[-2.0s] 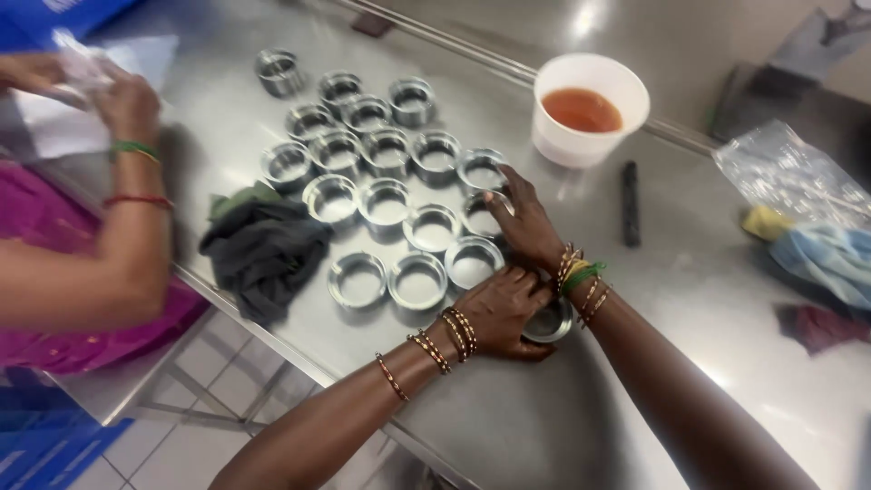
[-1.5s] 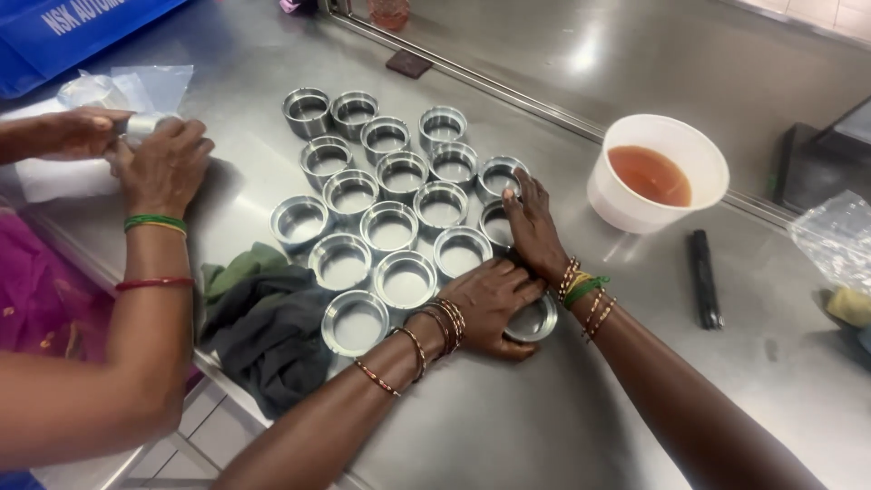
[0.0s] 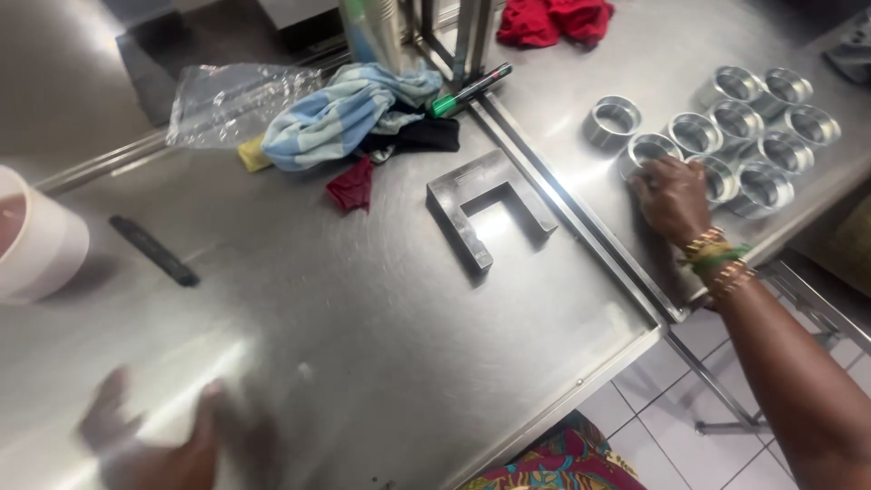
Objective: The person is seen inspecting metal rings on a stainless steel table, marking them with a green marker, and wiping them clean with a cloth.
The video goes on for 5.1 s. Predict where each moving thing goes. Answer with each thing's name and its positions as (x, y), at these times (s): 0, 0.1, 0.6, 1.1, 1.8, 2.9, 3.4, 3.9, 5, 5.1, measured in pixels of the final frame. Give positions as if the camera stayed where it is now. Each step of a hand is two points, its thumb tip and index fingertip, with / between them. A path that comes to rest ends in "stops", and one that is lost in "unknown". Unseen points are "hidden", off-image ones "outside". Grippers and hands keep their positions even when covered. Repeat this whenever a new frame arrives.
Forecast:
steel ring: (652, 157) (663, 182) (605, 239) (578, 210) (380, 269) (245, 306) stops
steel ring: (712, 181) (712, 181) (712, 181) (712, 181) (613, 258) (574, 316) (409, 244) (310, 268) (298, 261) (298, 261)
steel ring: (612, 122) (612, 122) (612, 122) (612, 122) (612, 122) (689, 169) (577, 252) (571, 232) (359, 373) (310, 377)
steel ring: (693, 135) (693, 135) (693, 135) (693, 135) (693, 135) (693, 135) (693, 135) (693, 135) (583, 287) (580, 271)
left hand: (233, 382)/(145, 366) (273, 369)/(199, 346) (510, 313)/(481, 267) (599, 258)/(571, 225) (427, 284)/(402, 260) (581, 338)/(577, 323) (423, 279)/(407, 260) (331, 301)/(293, 277) (388, 406)/(370, 390) (342, 403)/(322, 390)
right hand: (633, 182)/(641, 177) (654, 210)/(656, 209) (593, 284)/(577, 269) (711, 214)/(715, 192) (603, 298)/(594, 286) (686, 188)/(682, 182) (580, 291)/(575, 279) (619, 219)/(619, 202) (590, 318)/(583, 308) (584, 302)/(577, 293)

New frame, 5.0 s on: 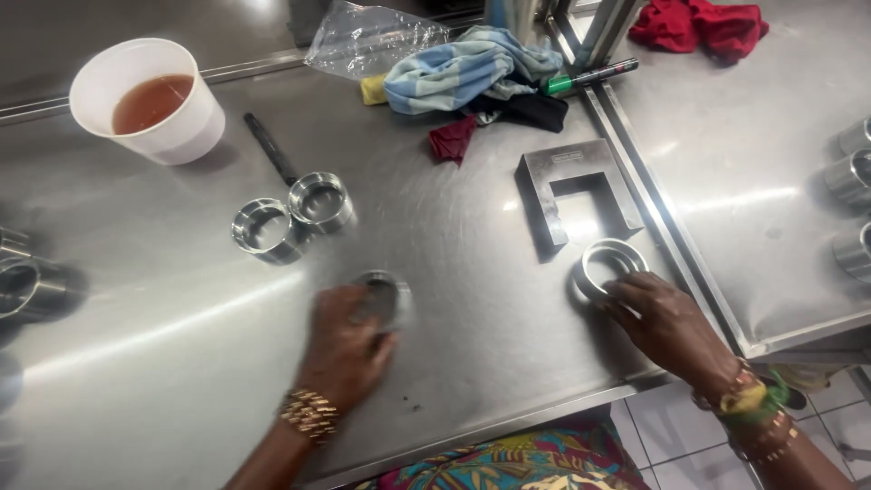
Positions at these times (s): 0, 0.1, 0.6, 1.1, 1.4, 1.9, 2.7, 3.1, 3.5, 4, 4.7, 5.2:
steel ring: (378, 299) (335, 292) (308, 269) (297, 241) stops
steel ring: (610, 269) (611, 255) (621, 212) (618, 208) (626, 239) (421, 263) (357, 223) stops
steel ring: outside outside outside (853, 196) (798, 243) (608, 257) (609, 215) (604, 219) (605, 213) (551, 290) (310, 291) (302, 299)
steel ring: outside outside outside outside outside outside outside outside outside (744, 276) (623, 223) (620, 214)
left hand: (397, 339)/(385, 322) (358, 326)/(343, 311) (341, 283)/(317, 264) (639, 269)/(623, 210) (650, 273)/(632, 248) (430, 306)/(412, 288) (372, 262)/(349, 230) (404, 232)/(371, 194) (654, 263)/(626, 226) (568, 329)/(563, 304) (357, 297)/(330, 311) (646, 284)/(631, 224)
right hand: (611, 308)/(606, 298) (608, 292)/(604, 283) (626, 244)/(623, 231) (790, 213)/(830, 196) (777, 262)/(780, 266) (599, 301)/(593, 287) (597, 246)/(600, 247) (845, 242)/outside (834, 292)/(856, 293) (735, 307)/(732, 303) (599, 252)/(602, 254) (828, 222)/outside

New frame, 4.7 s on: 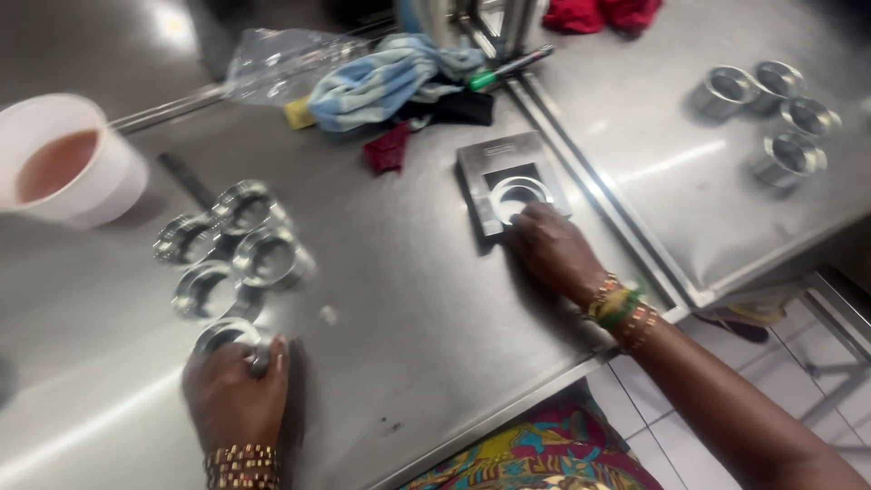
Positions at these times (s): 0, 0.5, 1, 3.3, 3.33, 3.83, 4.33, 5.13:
steel ring: (520, 201) (514, 194) (479, 282) (283, 316) stops
steel ring: (789, 158) (789, 158) (674, 183) (242, 424) (239, 426) (234, 424) stops
steel ring: (808, 118) (808, 118) hidden hidden hidden (509, 215) (520, 194) (444, 326)
steel ring: (724, 91) (724, 91) (724, 91) (724, 91) (724, 91) (724, 91) (724, 91) (650, 187)
left hand: (279, 341)/(253, 363) (558, 253)/(529, 200) (508, 308)/(497, 291) (287, 416)/(266, 424) (286, 415)/(264, 424) (287, 395)/(254, 396) (550, 242)/(526, 202) (476, 359)/(468, 335)
right hand: (510, 234)/(514, 234) (696, 159)/(726, 136) (666, 231)/(668, 217) unknown

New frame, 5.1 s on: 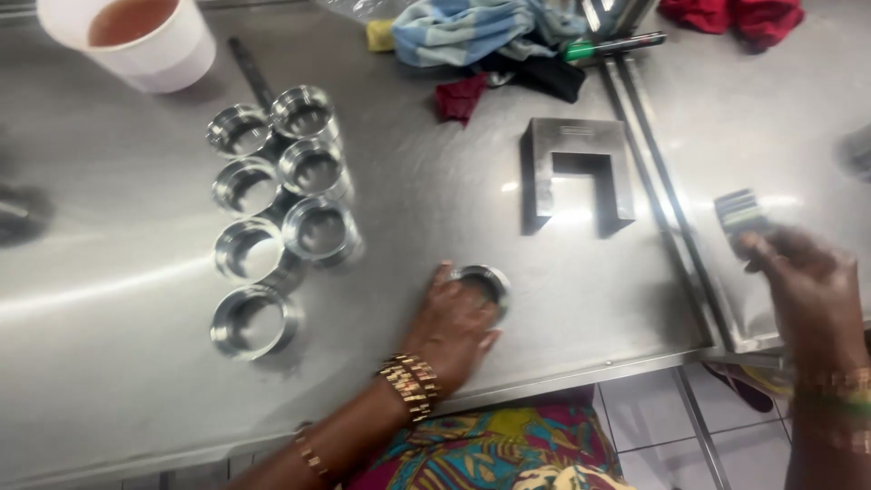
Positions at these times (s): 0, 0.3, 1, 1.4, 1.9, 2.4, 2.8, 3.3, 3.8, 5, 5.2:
steel ring: (479, 291) (362, 291) (325, 300) stops
steel ring: (743, 220) (597, 247) (595, 189) (599, 194) (544, 264) (371, 121) (377, 111) stops
steel ring: outside outside outside (831, 151) (758, 175) (619, 257) (600, 206) (592, 198) (583, 203) (399, 162) (396, 161)
steel ring: hidden hidden hidden hidden (839, 248) (839, 248) (839, 248) (839, 248) (812, 245) (589, 197) (592, 199)
left hand: (498, 334)/(497, 309) (384, 333)/(377, 318) (432, 290)/(407, 263) (610, 254)/(595, 203) (549, 297)/(547, 280) (390, 158)/(390, 133) (397, 146)/(391, 122) (452, 157)/(431, 112) (611, 239)/(591, 217) (420, 198)/(407, 172) (428, 201)/(409, 170)
right hand: (741, 244)/(739, 246) (593, 285)/(592, 273) (596, 216)/(598, 203) (801, 147)/(846, 133) (741, 191)/(745, 199) (608, 296)/(603, 286) (577, 240)/(579, 243) (622, 228)/(631, 205) (768, 252)/(778, 254) (592, 228)/(596, 205) (764, 187)/(806, 160)

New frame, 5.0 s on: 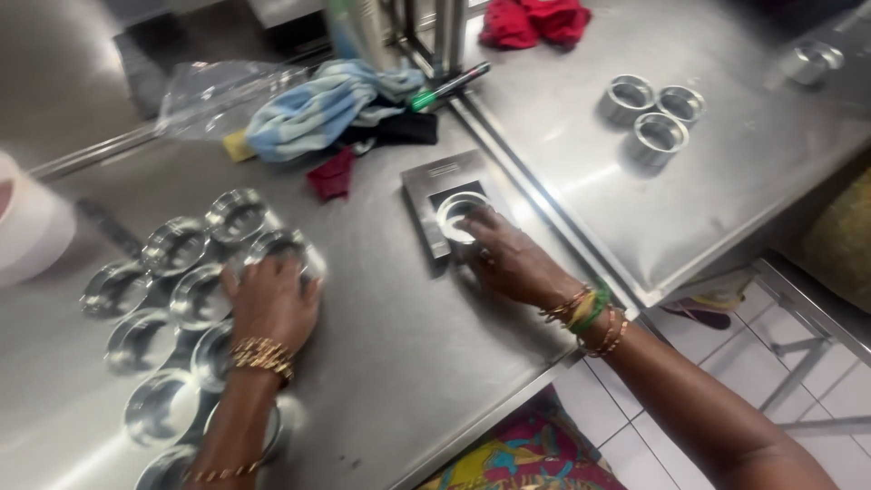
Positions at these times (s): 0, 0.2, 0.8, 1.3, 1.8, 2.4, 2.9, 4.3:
steel ring: (465, 218) (470, 218) (479, 233) (330, 311) (294, 314) (308, 317) stops
steel ring: (656, 139) (656, 139) (600, 191) (479, 262) (468, 215) (469, 214) (491, 262) (332, 384)
steel ring: (679, 106) (679, 106) (679, 106) (679, 106) (679, 106) (686, 103) (609, 175) (468, 217)
left hand: (314, 282)/(293, 262) (321, 282)/(293, 260) (505, 253)/(493, 248) (358, 338)/(354, 324) (375, 312)/(341, 292) (511, 254)/(475, 243) (523, 288)/(504, 277) (507, 263)/(472, 226)
right hand: (473, 246)/(468, 225) (592, 157)/(610, 125) (596, 215)/(600, 216) (482, 302)/(473, 292) (462, 250)/(468, 249) (640, 132)/(669, 100) (604, 194)/(609, 200) (594, 112)/(621, 76)

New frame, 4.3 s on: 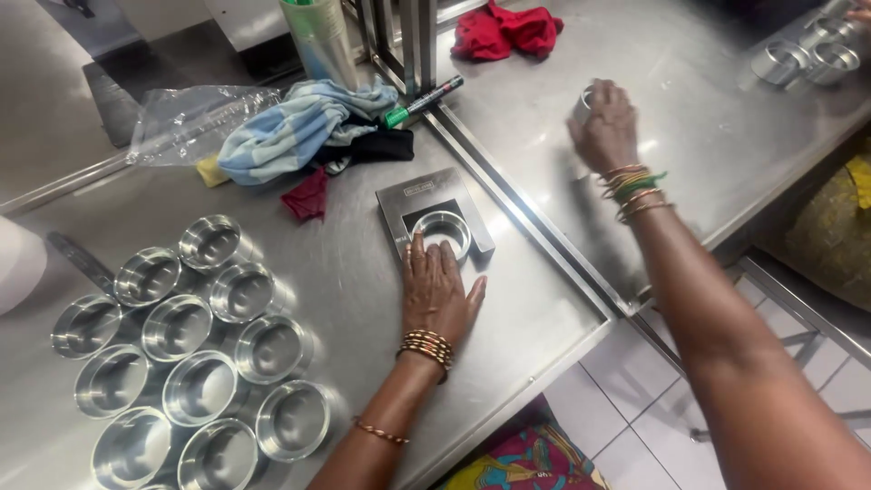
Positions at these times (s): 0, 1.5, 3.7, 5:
steel ring: (441, 235) (279, 210) (265, 215) (265, 215)
steel ring: (591, 106) (451, 231) (310, 256) (295, 258)
left hand: (483, 280)/(446, 244) (311, 228)/(299, 215) (347, 279)/(326, 270) (474, 281)/(474, 265)
right hand: (567, 122)/(590, 86) (451, 265)/(458, 264) (682, 160)/(689, 167) (591, 182)/(605, 162)

